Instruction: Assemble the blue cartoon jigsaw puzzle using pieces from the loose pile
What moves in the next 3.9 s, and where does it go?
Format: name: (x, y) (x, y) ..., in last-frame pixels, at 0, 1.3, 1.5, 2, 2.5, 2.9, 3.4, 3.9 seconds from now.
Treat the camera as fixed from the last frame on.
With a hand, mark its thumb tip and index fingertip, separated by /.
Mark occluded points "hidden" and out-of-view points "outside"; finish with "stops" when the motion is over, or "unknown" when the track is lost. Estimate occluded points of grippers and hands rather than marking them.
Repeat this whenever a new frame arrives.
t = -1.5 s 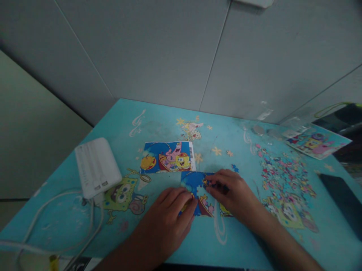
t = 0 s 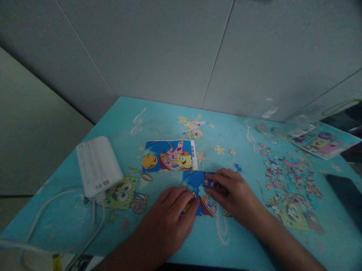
left hand: (194, 212)/(202, 201) (193, 213)/(201, 202) (195, 213)/(202, 202) (199, 209)/(202, 201) (196, 198)/(203, 189) (199, 198)/(204, 186) stops
right hand: (209, 189)/(204, 178) (208, 187)/(207, 181) (209, 187)/(205, 179) (209, 186)/(205, 178) (210, 186)/(205, 181) (211, 184)/(207, 180) (214, 176)/(210, 173) (216, 185)/(208, 177)

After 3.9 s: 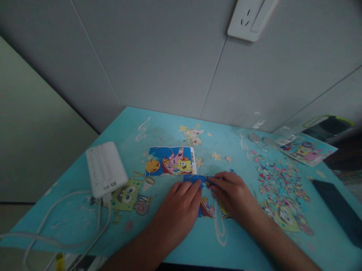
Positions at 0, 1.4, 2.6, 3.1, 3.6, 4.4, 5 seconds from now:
blue and orange puzzle piece: (208, 184) (204, 189) (200, 195) hidden hidden hidden hidden
left hand: (198, 200)/(203, 189) (197, 201)/(203, 192) (196, 201)/(201, 193) (197, 201)/(203, 191) (198, 200)/(203, 193) (195, 201)/(203, 193) (196, 212)/(204, 194)
right hand: (214, 188)/(207, 181) (206, 196)/(204, 187) (208, 197)/(205, 195) (207, 202)/(203, 197) (208, 205)/(204, 199) (208, 206)/(205, 202) (237, 173)/(237, 169)

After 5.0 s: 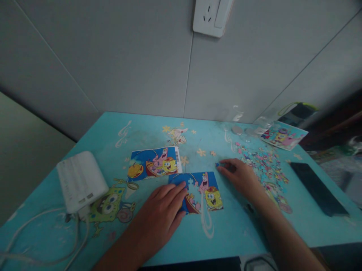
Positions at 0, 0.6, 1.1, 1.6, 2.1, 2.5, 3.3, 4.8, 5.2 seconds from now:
dark blue puzzle piece: (218, 165) (211, 171) (202, 177) (199, 180) (194, 184) (205, 173) (212, 166) stops
pink and blue puzzle piece: (213, 153) (213, 153) (213, 153) (213, 153) (213, 153) (213, 153) (214, 156) (203, 182) (201, 187)
right hand: (221, 166)/(222, 163) (215, 172)/(211, 166) (205, 181)/(202, 178) (203, 183)/(200, 178) (202, 186)/(190, 185) (208, 175)/(204, 173) (219, 155)/(217, 158) (207, 186)/(202, 181) (205, 193)/(203, 188)

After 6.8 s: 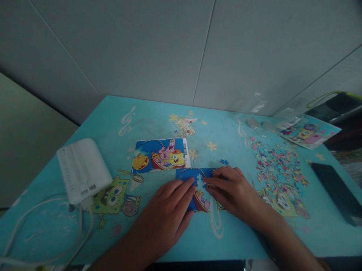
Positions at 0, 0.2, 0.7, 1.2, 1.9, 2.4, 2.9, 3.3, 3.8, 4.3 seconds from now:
pink and blue puzzle piece: (205, 184) (206, 185) (207, 187) (207, 185) (201, 185) (199, 187) (198, 188) hidden hidden hidden
right hand: (212, 189)/(204, 182) (212, 189)/(206, 184) (209, 193)/(213, 186) (210, 191)/(209, 186) (206, 186)/(203, 188) (202, 187)/(201, 188) (204, 196)/(200, 195) (233, 165)/(229, 161) (229, 164)/(227, 163) (226, 167)/(222, 166)

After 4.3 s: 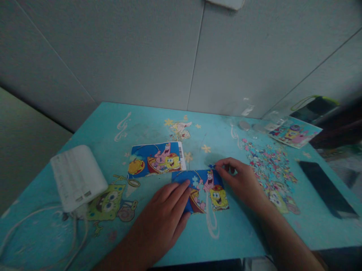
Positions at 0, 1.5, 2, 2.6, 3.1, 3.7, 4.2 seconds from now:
dark blue puzzle piece: (212, 167) (196, 179) (194, 178) stops
right hand: (219, 168)/(217, 167) (200, 187)/(196, 181) (200, 189)/(195, 182) (198, 186)/(190, 175) (199, 184)/(192, 177) (194, 185)/(193, 177) (197, 182)/(193, 180)

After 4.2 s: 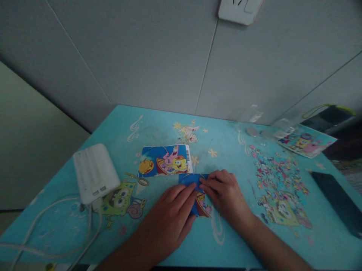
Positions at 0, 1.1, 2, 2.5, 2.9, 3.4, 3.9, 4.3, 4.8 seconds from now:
right hand: (203, 186)/(200, 183) (205, 186)/(201, 185) (210, 193)/(201, 185) (211, 197)/(205, 189) (209, 201)/(201, 188) (205, 204)/(198, 185) (230, 195)/(221, 185) (226, 213)/(217, 195) (225, 208)/(216, 194)

